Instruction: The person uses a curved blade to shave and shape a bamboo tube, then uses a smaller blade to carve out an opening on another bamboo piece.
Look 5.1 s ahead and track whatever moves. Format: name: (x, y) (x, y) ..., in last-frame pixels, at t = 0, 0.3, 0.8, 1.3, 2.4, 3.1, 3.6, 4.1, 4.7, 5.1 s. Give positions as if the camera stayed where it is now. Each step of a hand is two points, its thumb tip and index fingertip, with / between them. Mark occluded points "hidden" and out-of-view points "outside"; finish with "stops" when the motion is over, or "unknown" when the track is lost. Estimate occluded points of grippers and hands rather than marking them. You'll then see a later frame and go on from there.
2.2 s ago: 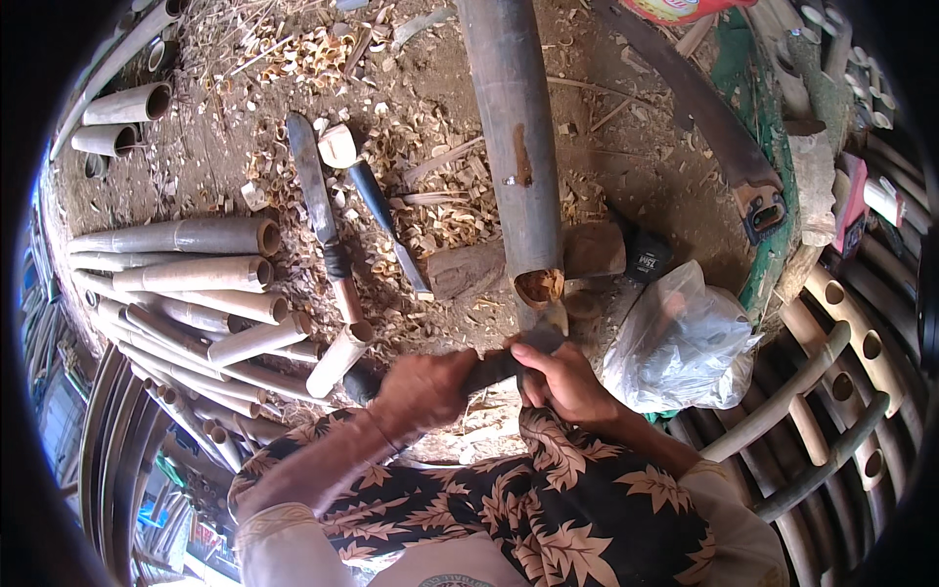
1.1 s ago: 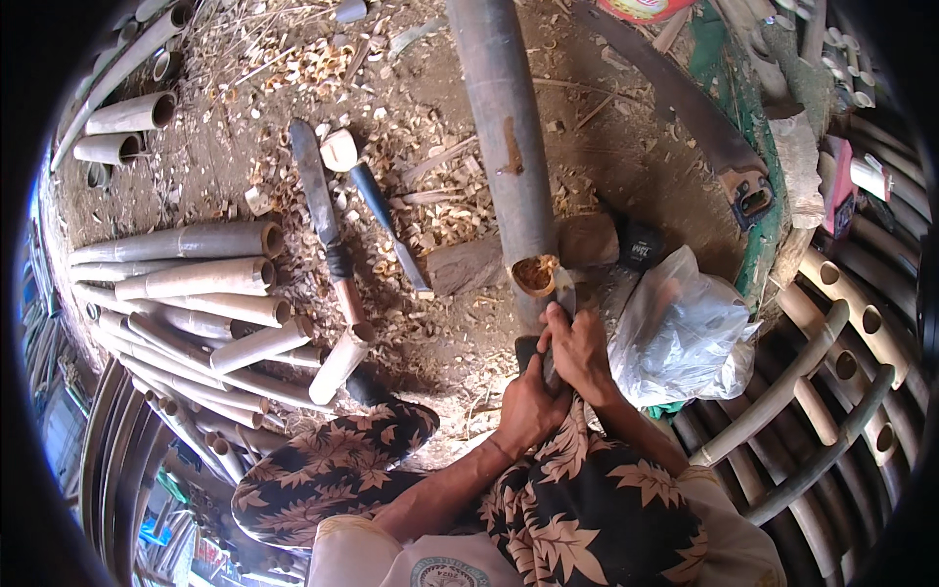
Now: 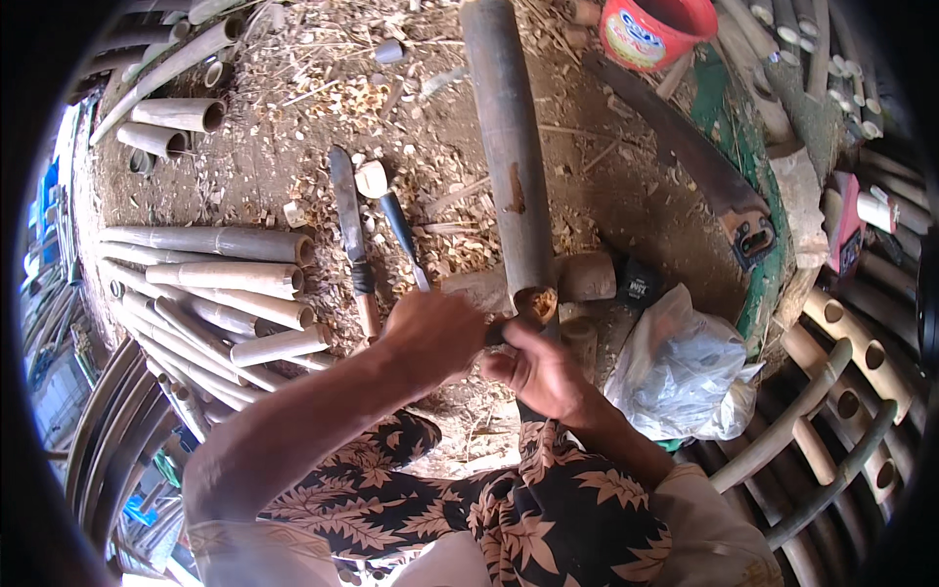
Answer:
curved knife with dark wooden handle: (496, 332) (590, 367) (586, 334) (543, 356) hidden (488, 377) (518, 385) (474, 364) (486, 371) (553, 380)
left hand: (450, 350)/(449, 350) (585, 440)/(566, 384) (571, 323)/(589, 331) (536, 334)/(542, 358) (531, 299)/(556, 295) (440, 396)/(441, 378) (508, 427)/(500, 404) (426, 379)/(437, 357) (444, 387)/(449, 373) (564, 424)/(535, 366)
right hand: (517, 322)/(500, 322) (580, 376)/(577, 331) (600, 345)/(599, 327) (533, 380)/(540, 352) (564, 324)/(563, 314) (516, 355)/(496, 351) (522, 350)/(514, 368) (500, 354)/(482, 357) (512, 355)/(496, 355) (544, 345)/(544, 362)

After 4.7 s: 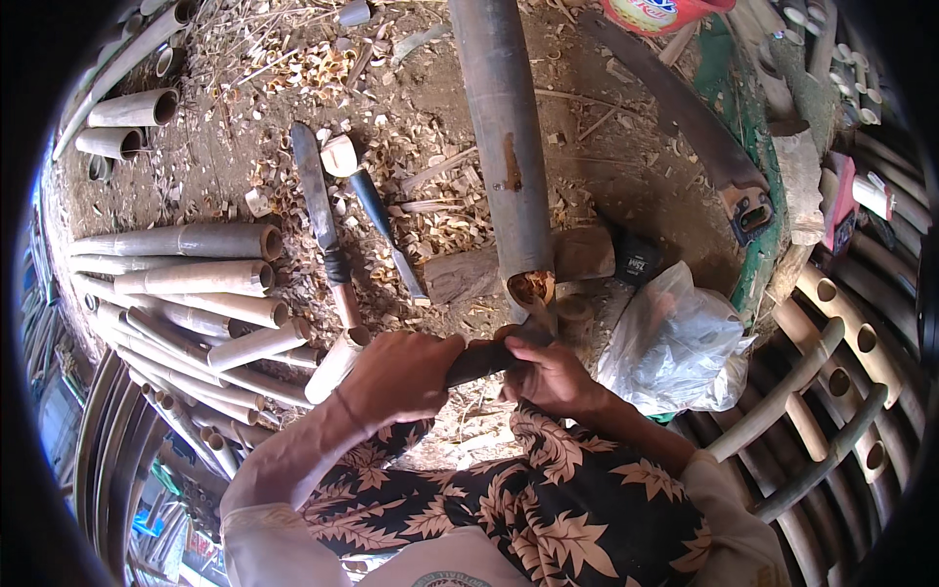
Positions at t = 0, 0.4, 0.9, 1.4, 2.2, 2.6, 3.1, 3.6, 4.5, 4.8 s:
curved knife with dark wooden handle: (483, 358) (553, 366) (600, 451) (615, 452) (654, 355) (591, 459) (570, 421) (571, 395) (527, 392) (541, 406)
left hand: (438, 377)/(443, 362) (564, 408)/(532, 348) (582, 394)/(582, 350) (534, 322)/(501, 291) (554, 311)/(536, 283) (543, 318)/(538, 290) (558, 308)/(548, 291) (567, 296)/(527, 287) (536, 296)/(530, 301) (540, 310)/(524, 288)
right hand: (511, 341)/(493, 341) (543, 327)/(541, 344) (617, 401)/(630, 377) (602, 294)/(611, 285) (639, 249)/(640, 248) (562, 397)/(575, 391) (562, 397)/(556, 392) (569, 372)/(567, 369) (546, 376)/(542, 373) (586, 277)/(591, 261)

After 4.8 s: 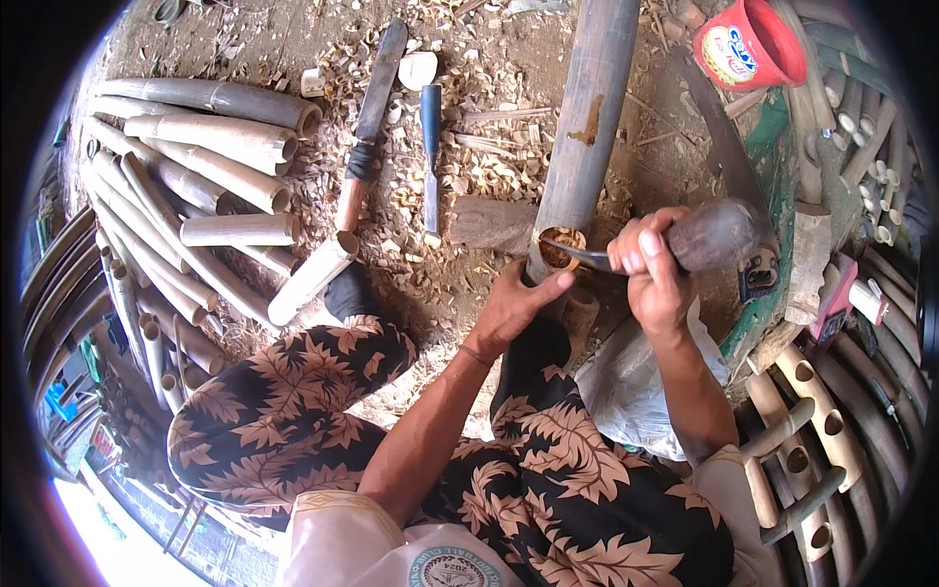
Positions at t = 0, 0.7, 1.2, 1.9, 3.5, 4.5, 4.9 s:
curved knife with dark wooden handle: (682, 242) (712, 202) (692, 96) (703, 179) stops
blue-handled chisel: (431, 156) (431, 156) (436, 149) (499, 141) (515, 260) (485, 253) (494, 256)
thick frayed bamboo mallet: (580, 323) (580, 323) (580, 323) (580, 323) (588, 255) (784, 298) (704, 287)
left hand: (568, 275)/(543, 262) (567, 274)/(540, 279) (451, 137)/(417, 132) (516, 124)/(515, 71) (542, 238)/(540, 214) (470, 190)/(482, 201) (477, 208)/(488, 206)
right hand: (640, 240)/(647, 228) (592, 187)/(601, 199) (654, 123)/(684, 103) (535, 372)/(564, 356) (712, 367)/(749, 326) (689, 476)/(877, 347) (631, 479)/(886, 462)

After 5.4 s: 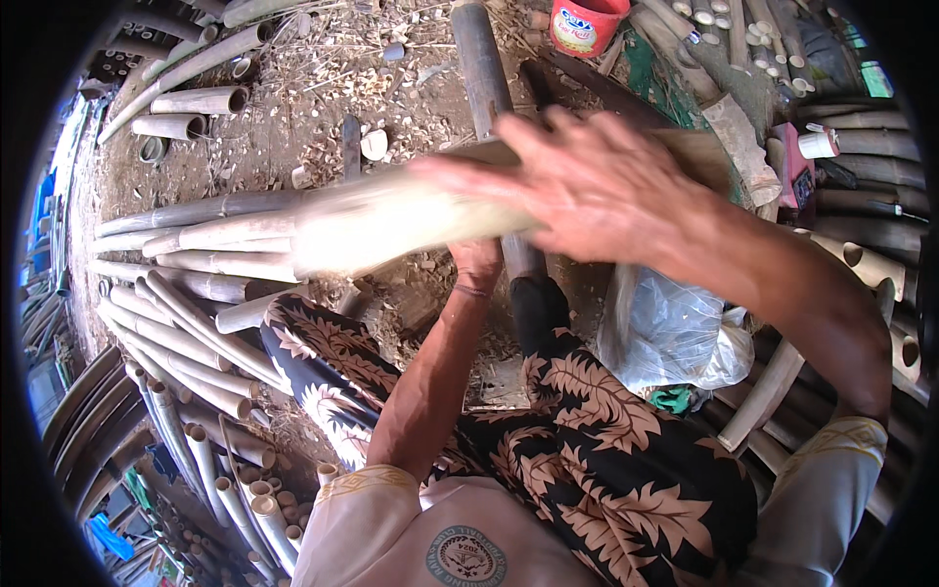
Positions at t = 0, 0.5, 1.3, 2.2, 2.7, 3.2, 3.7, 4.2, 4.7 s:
blue-handled chisel: (457, 218) (458, 218) hidden (466, 238) (455, 241) (456, 229) (456, 217) (457, 205) hidden
thick frayed bamboo mallet: (491, 194) (488, 148) (505, 186) (582, 129) (489, 143) (504, 203) (545, 193) (552, 136) (461, 183)
left hand: (470, 188)/(462, 175) (475, 187)/(480, 188) (481, 204)/(478, 186) (483, 234)/(473, 223) (484, 233)/(483, 223) (501, 226)/(494, 199) (550, 227)/(546, 178) (453, 185)/(456, 191) (483, 197)/(487, 182)
right hand: (492, 186)/(401, 167) (570, 223)/(512, 97) (563, 219)/(467, 146) (600, 231)/(644, 97) (571, 238)/(576, 99) (569, 250)/(478, 170) (596, 279)/(596, 161) (595, 258)/(626, 94) (540, 208)/(458, 145)

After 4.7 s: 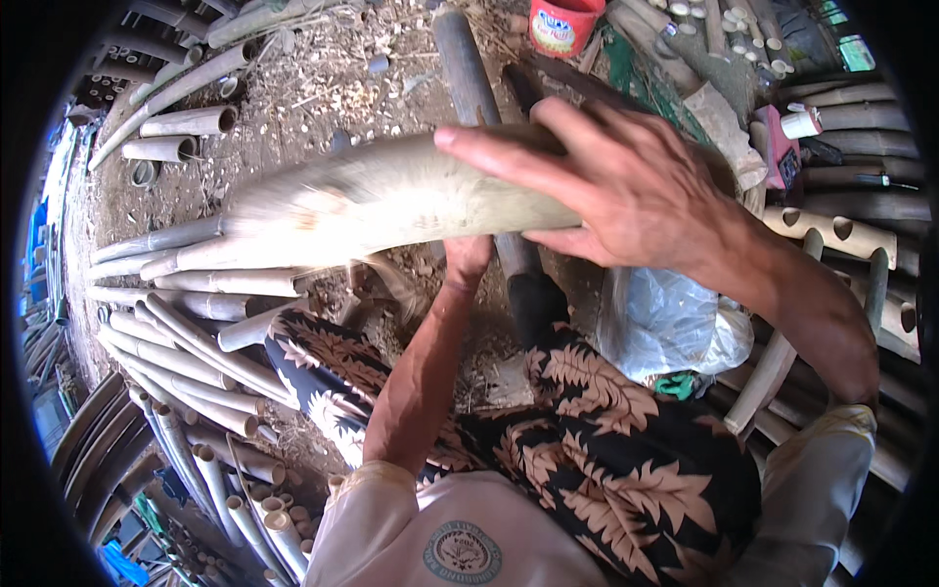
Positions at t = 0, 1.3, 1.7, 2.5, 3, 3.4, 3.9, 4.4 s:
blue-handled chisel: hidden (550, 177) (566, 176) (540, 168) (520, 163) (548, 157) (671, 169) (650, 190)
thick frayed bamboo mallet: (455, 188) (554, 101) (664, 111) (585, 180) (655, 102) (552, 108) (686, 257) (709, 249)
left hand: (477, 202)/(480, 188) (518, 167)/(518, 165) (533, 186)/(533, 187) (564, 199)/(570, 165) (499, 143)/(495, 168) (535, 185)/(533, 184) (576, 187)/(584, 156) (566, 204)/(585, 178)
right hand: (531, 207)/(452, 151) (597, 221)/(648, 100) (669, 194)/(716, 96) (605, 242)/(634, 149) (648, 182)/(701, 71) (594, 201)/(622, 94) (676, 305)/(708, 260) (691, 289)/(717, 254)

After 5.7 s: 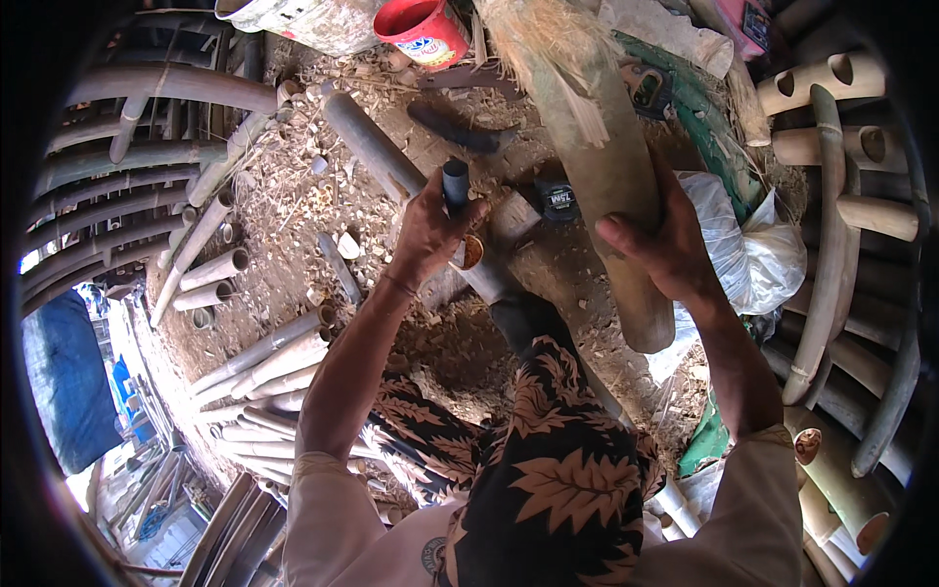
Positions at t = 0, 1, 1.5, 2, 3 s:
blue-handled chisel: (456, 198) (311, 298) (302, 352) stops
thick frayed bamboo mallet: (605, 161) (609, 235) (602, 272) (602, 272) (816, 190)
short pale bamboo tube: (373, 381) (373, 381) (379, 394) (245, 387) (403, 274)
left hand: (483, 201)/(463, 188) (359, 225)/(361, 249) (419, 378)/(400, 360) (367, 305)/(335, 254) (493, 269)/(482, 205)
right hand: (600, 228)/(627, 131) (618, 288)/(636, 231) (581, 331)/(596, 281) (598, 340)/(613, 278) (603, 380)/(652, 224)

